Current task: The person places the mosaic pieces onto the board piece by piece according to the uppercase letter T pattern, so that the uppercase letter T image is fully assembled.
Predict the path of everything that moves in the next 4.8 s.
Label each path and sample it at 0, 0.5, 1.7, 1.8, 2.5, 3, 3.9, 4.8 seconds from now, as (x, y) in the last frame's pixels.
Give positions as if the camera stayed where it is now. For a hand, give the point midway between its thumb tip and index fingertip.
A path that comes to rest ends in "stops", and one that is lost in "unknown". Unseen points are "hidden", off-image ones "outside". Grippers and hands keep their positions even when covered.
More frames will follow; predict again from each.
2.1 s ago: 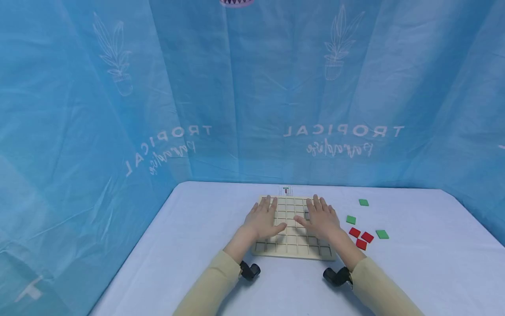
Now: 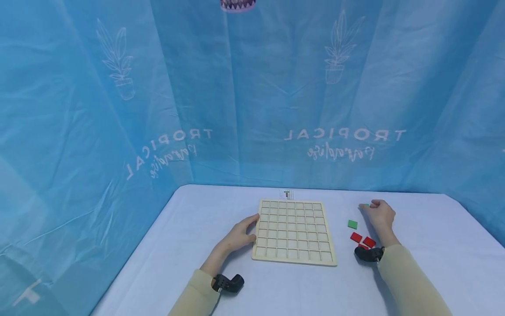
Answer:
green square tile: (365, 206) (364, 205) (311, 190) (306, 190) (281, 200) (281, 210) stops
right hand: (361, 204) (361, 204) (307, 187) (303, 187) (279, 197) (276, 207) (290, 183) (351, 202)

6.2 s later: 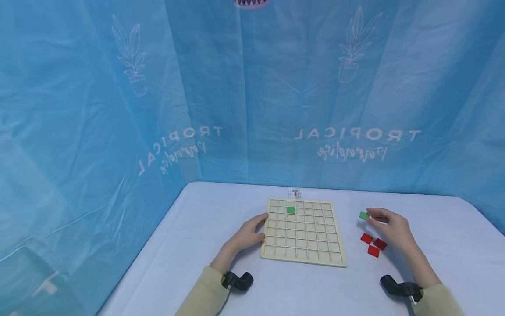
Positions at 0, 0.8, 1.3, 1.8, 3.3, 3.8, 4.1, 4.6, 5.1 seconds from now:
green square tile: (364, 215) (325, 200) (304, 199) (300, 207) (300, 211) stops
right hand: (360, 214) (321, 197) (301, 197) (296, 204) (328, 197) (388, 219) (395, 229) (390, 239) (387, 238)

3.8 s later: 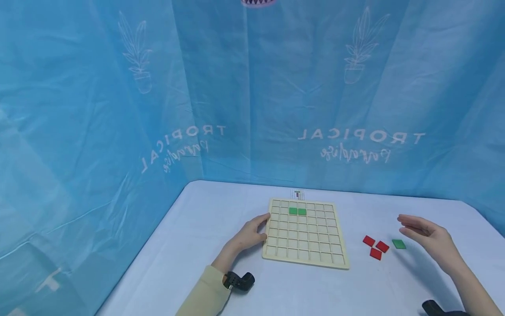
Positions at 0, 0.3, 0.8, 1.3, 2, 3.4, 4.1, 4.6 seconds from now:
green square tile: (398, 244) (398, 244) (398, 244) (398, 245) (395, 222) (311, 210) stops
right hand: (392, 221) (398, 231) (393, 241) (390, 240) (389, 219) (306, 208) (306, 210) (305, 206)

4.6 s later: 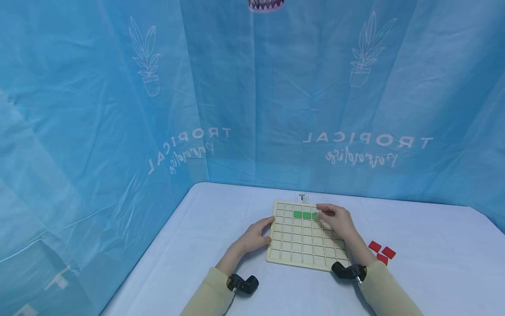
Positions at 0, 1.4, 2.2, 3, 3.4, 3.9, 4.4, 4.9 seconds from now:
red square tile: (388, 253) (388, 253) (388, 250) (386, 224) (344, 208) (314, 208) (307, 215) (308, 221)
right hand: (310, 209) (387, 243) (381, 248) (380, 223) (340, 207) (310, 206) (303, 213) (303, 219)

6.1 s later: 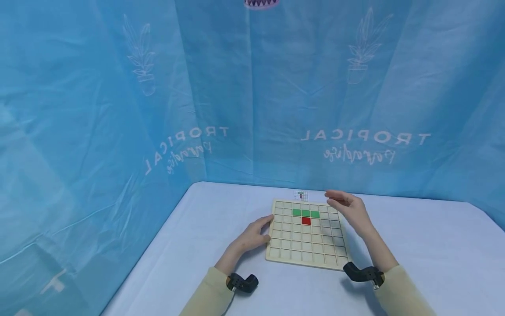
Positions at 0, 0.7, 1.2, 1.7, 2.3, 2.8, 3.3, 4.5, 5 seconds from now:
red square tile: (381, 256) (381, 256) (381, 256) (380, 254) (384, 236) (346, 213) (313, 210) (306, 227) (306, 228)
right hand: (321, 195) (377, 227) (376, 247) (374, 251) (380, 234) (343, 210) (311, 207) (302, 225) (302, 226)

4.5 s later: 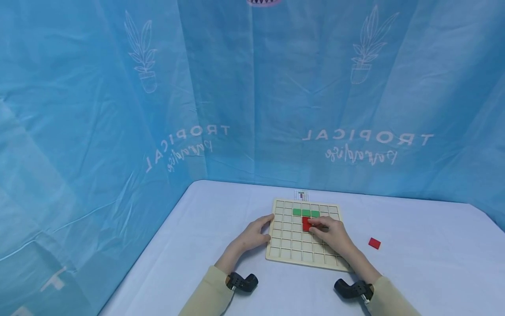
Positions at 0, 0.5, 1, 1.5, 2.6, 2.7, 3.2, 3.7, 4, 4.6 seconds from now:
red square tile: (375, 243) (375, 243) (375, 243) (375, 243) (373, 242) (373, 242) (375, 241) (375, 218) (351, 213) (314, 216)
right hand: (303, 225) (302, 226) (311, 211) (358, 208) (370, 236) (369, 237) (370, 237) (370, 216) (348, 212) (309, 215)

